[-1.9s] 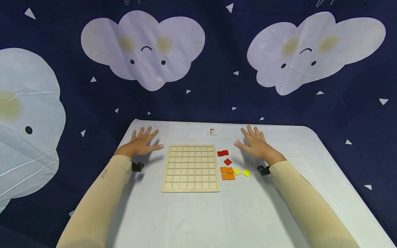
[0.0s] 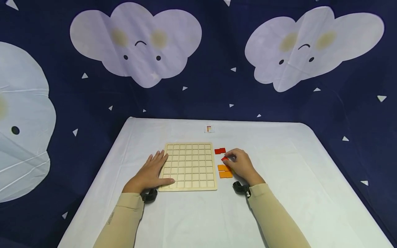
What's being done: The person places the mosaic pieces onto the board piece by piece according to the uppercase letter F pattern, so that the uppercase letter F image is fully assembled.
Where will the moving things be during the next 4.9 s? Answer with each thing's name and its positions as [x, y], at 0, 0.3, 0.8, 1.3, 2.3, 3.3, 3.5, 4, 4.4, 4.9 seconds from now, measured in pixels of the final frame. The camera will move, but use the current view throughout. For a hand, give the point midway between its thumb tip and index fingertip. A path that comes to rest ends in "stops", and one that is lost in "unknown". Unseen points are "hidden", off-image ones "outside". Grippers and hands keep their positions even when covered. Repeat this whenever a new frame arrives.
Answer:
red square tile: [225, 159] [225, 160] [225, 159] [226, 159] [223, 156] [198, 150] [194, 150] [187, 149] [183, 151] [181, 152]
right hand: [225, 159] [224, 161] [225, 161] [225, 161] [224, 158] [199, 153] [195, 152] [189, 151] [184, 153] [182, 153]

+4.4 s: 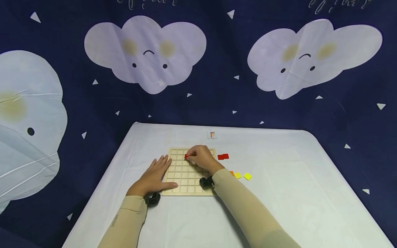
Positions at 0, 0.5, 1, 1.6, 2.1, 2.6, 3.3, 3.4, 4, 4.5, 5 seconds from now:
right hand: [187, 158] [185, 158] [186, 158] [200, 150] [218, 149] [225, 153] [226, 156] [226, 157] [226, 157] [225, 156] [221, 154]

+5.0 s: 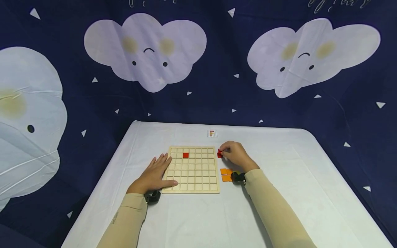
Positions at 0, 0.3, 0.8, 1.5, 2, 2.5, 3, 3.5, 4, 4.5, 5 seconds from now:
red square tile: [220, 151] [214, 151] [207, 151] [196, 153] [192, 154] stops
right hand: [221, 152] [216, 151] [207, 152] [197, 154] [193, 155] [192, 156] [192, 156] [208, 150] [224, 152] [224, 154] [223, 155]

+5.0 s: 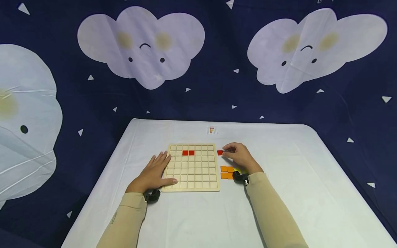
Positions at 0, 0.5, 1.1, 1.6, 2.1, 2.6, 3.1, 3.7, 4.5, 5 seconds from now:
red square tile: [220, 153] [220, 153] [219, 153] [219, 154] [221, 153] [220, 150] [210, 153] [201, 152] [198, 152] [197, 153]
right hand: [223, 152] [223, 153] [222, 156] [221, 156] [222, 154] [222, 152] [212, 153] [203, 152] [200, 152] [199, 153]

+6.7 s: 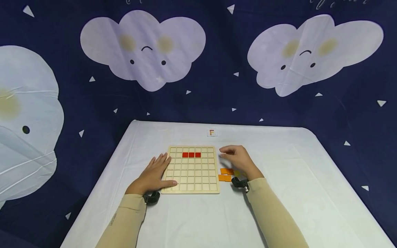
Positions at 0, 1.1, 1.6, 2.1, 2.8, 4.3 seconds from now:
orange square tile: [223, 171] [223, 171] [223, 171] [223, 171] [222, 169] [212, 157]
right hand: [221, 153] [224, 170] [224, 171] [224, 172] [223, 170] [213, 159]

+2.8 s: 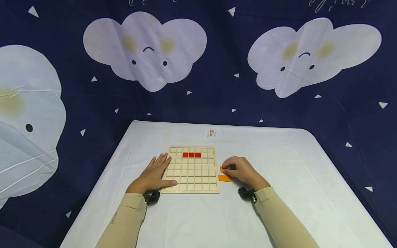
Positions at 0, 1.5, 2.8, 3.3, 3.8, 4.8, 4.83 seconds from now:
orange square tile: [222, 169] [212, 158] [188, 160] stops
right hand: [223, 170] [213, 159] [189, 161] [184, 162] [184, 163] [202, 155] [204, 155]

